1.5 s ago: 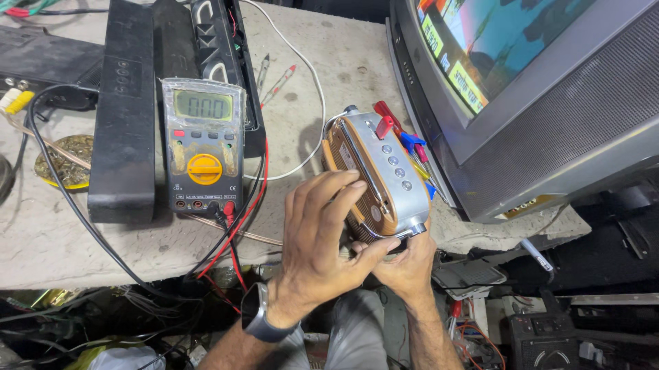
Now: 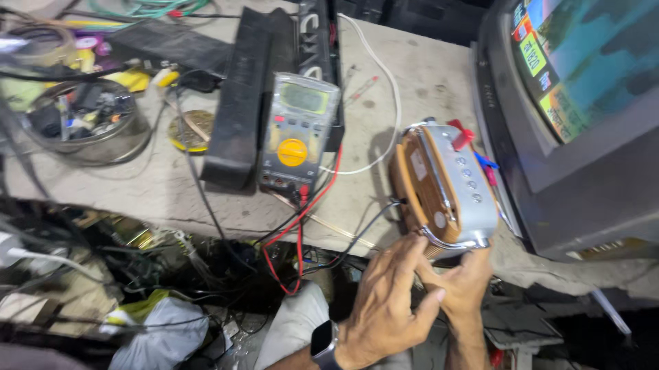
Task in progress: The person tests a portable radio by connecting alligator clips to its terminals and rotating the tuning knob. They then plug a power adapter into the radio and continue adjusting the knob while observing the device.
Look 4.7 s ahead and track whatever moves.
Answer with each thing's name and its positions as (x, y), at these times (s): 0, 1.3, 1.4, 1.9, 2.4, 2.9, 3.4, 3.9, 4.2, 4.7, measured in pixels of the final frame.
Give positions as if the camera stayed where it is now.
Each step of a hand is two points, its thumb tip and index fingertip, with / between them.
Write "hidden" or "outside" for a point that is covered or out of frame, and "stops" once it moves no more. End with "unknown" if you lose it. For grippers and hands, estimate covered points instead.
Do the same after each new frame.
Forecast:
wood-grain portable radio: (445, 187) (421, 190) (418, 187) (419, 177) (422, 177) (426, 177) (428, 176) (462, 210) (468, 213) (469, 214)
black power cord: (360, 234) (360, 234) (360, 234) (360, 234) (360, 234) (360, 234) (360, 234) (360, 234) (407, 216) (409, 203)
left hand: (437, 293)/(418, 236) (387, 213)/(378, 138) (388, 206)/(368, 135) (403, 151)/(370, 120) (403, 149)/(373, 124) (404, 147)/(372, 125) (405, 157)/(372, 124) (443, 275)/(418, 199) (408, 229)/(407, 194) (417, 208)/(425, 203)
right hand: (415, 251)/(460, 222) (466, 229)/(484, 186) (458, 228)/(467, 186) (462, 211)/(480, 180) (466, 213)/(477, 189) (467, 212)/(477, 199) (468, 209)/(480, 188) (500, 189)/(472, 185) (543, 192)/(487, 168) (535, 194)/(493, 167)

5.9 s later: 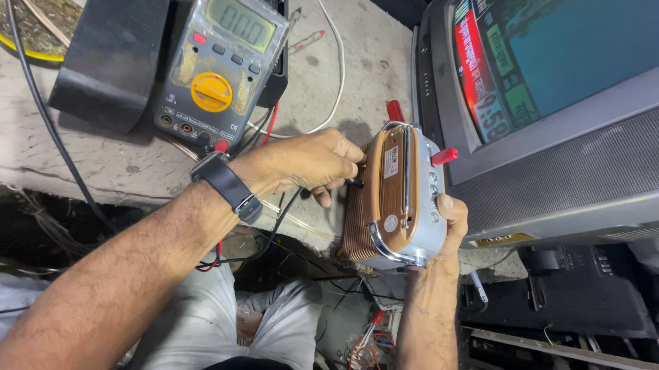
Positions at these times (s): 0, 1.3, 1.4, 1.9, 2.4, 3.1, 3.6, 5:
wood-grain portable radio: (396, 197) (393, 203) (389, 206) (364, 187) (371, 180) (368, 174) stops
black power cord: (293, 200) (339, 309) (350, 308) (285, 255) (307, 202) (308, 196) (307, 200) (303, 211)
red USB flash drive: (444, 157) (444, 157) (444, 157) (444, 157) (444, 157) (444, 157) (446, 162) (424, 164)
left hand: (358, 172)/(367, 183) (370, 277)/(347, 247) (375, 288)/(346, 226) (299, 230)/(298, 155) (301, 188)/(319, 149) (297, 183)/(317, 143) (287, 184)/(306, 139) (289, 193)/(304, 131)
right hand: (446, 199)/(411, 170) (445, 201)/(405, 156) (445, 205)/(408, 158) (380, 230)/(411, 196) (390, 224)/(408, 201) (394, 222)/(411, 202) (428, 155)/(425, 143) (417, 169)/(416, 160)

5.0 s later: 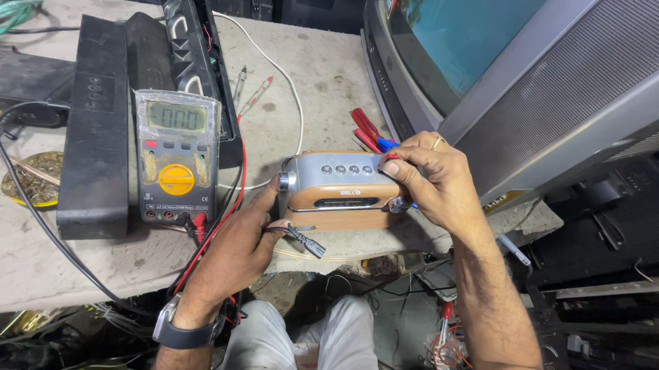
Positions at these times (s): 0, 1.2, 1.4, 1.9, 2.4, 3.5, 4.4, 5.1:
wood-grain portable radio: (342, 190) (353, 201) (353, 201) (356, 200) (354, 199) (356, 197) (357, 196) (352, 189)
black power cord: (301, 239) (290, 360) (274, 369) (293, 340) stops
left hand: (284, 228)/(277, 172) outside/(407, 330) (402, 368)/(412, 349) (366, 308)/(369, 291) (330, 222)/(301, 159) (320, 202)/(326, 172) (322, 201)/(329, 172) (321, 196)/(330, 171)
right hand: (385, 166)/(383, 157) (461, 248)/(463, 234) (441, 234)/(449, 218) (397, 221)/(414, 207) (395, 212)/(419, 211) (433, 207)/(415, 211) (443, 161)/(427, 162) (395, 154)/(390, 153)

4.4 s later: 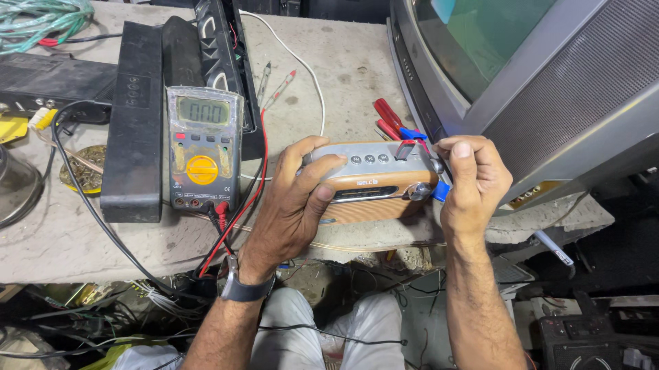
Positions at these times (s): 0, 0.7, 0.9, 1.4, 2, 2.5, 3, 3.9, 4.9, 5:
wood-grain portable radio: (371, 183) (366, 176) (374, 177) (364, 181) (358, 179) (361, 173) (390, 183) (368, 183) (340, 181) (346, 181)
red USB flash drive: (405, 150) (406, 144) (447, 127) (464, 195) (444, 196) (425, 196) stops
left hand: (332, 186)/(339, 158) (333, 183)/(341, 157) (331, 183)/(341, 155) (327, 186)/(336, 162) (326, 187)/(289, 134) (345, 201)/(304, 154) (380, 306)/(371, 218) (299, 135)/(308, 137) (262, 149)/(278, 147) (263, 146)/(280, 146)
right hand: (462, 146)/(447, 147) (410, 138)/(405, 139) (453, 128)/(444, 132) (459, 194)/(474, 189) (431, 195)/(436, 186) (348, 271)/(406, 203) (379, 230)/(444, 181) (408, 126)/(410, 118) (415, 153)/(420, 128) (411, 149)/(426, 120)

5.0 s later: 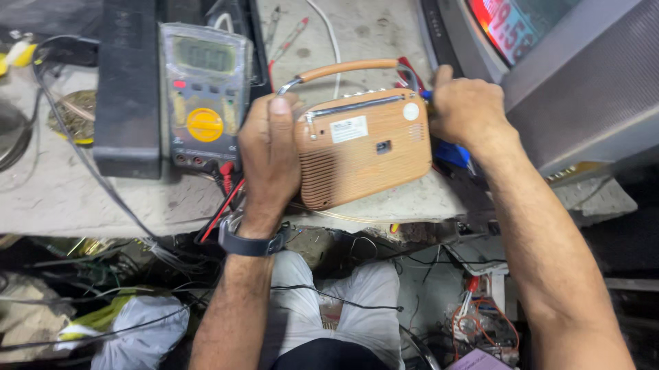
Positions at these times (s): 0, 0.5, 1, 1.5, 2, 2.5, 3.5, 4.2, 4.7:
wood-grain portable radio: (362, 146) (372, 141) (373, 140) (370, 138) (370, 136) (368, 122) (358, 129) (341, 130) (339, 131)
yellow screwdriver: hidden (551, 97) (453, 202) (388, 225) (355, 209) (360, 154) (350, 136) (355, 152) (359, 140)
left hand: (277, 102)/(295, 103) (296, 96)/(308, 89) (298, 92)/(307, 92) (296, 93)/(309, 95) (294, 90)/(305, 95) (299, 97)/(297, 81) (300, 99)/(293, 80) (362, 165)/(345, 136) (356, 167)/(348, 128)
right hand: (431, 116)/(451, 84) (546, 116)/(578, 96) (470, 210)/(507, 202) (402, 243)/(422, 222) (375, 218)/(366, 199) (356, 159)/(372, 124) (374, 135)/(364, 98) (361, 138)/(363, 102) (368, 133)/(361, 97)

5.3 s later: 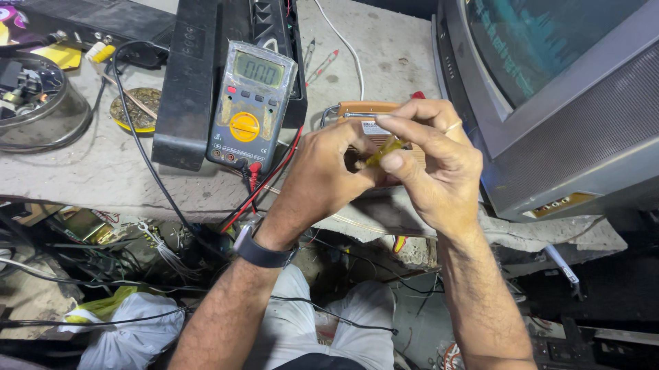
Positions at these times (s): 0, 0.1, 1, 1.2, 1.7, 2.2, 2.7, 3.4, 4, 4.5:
wood-grain portable radio: (369, 136) (370, 137) (375, 142) (373, 136) (375, 141) (376, 141) (385, 150) (380, 150) stops
yellow screwdriver: (381, 154) (379, 157) (388, 142) (381, 157) (386, 141) (394, 146) (508, 139) (496, 158) (470, 157) (466, 159)
left hand: (387, 173)/(366, 155) (392, 179)/(371, 151) (379, 163)/(373, 158) (391, 174)/(370, 150) (375, 165)/(379, 148) (384, 171)/(366, 154) (343, 191)/(358, 149) (329, 180)/(341, 139) stops
right hand: (384, 159)/(388, 123) (387, 145)/(390, 119) (399, 150)/(392, 119) (387, 142)/(386, 115) (395, 148)/(391, 117) (375, 163)/(382, 120) (527, 123)/(539, 98) (514, 144)/(524, 128) (458, 149)/(487, 118) (476, 146)/(489, 121)

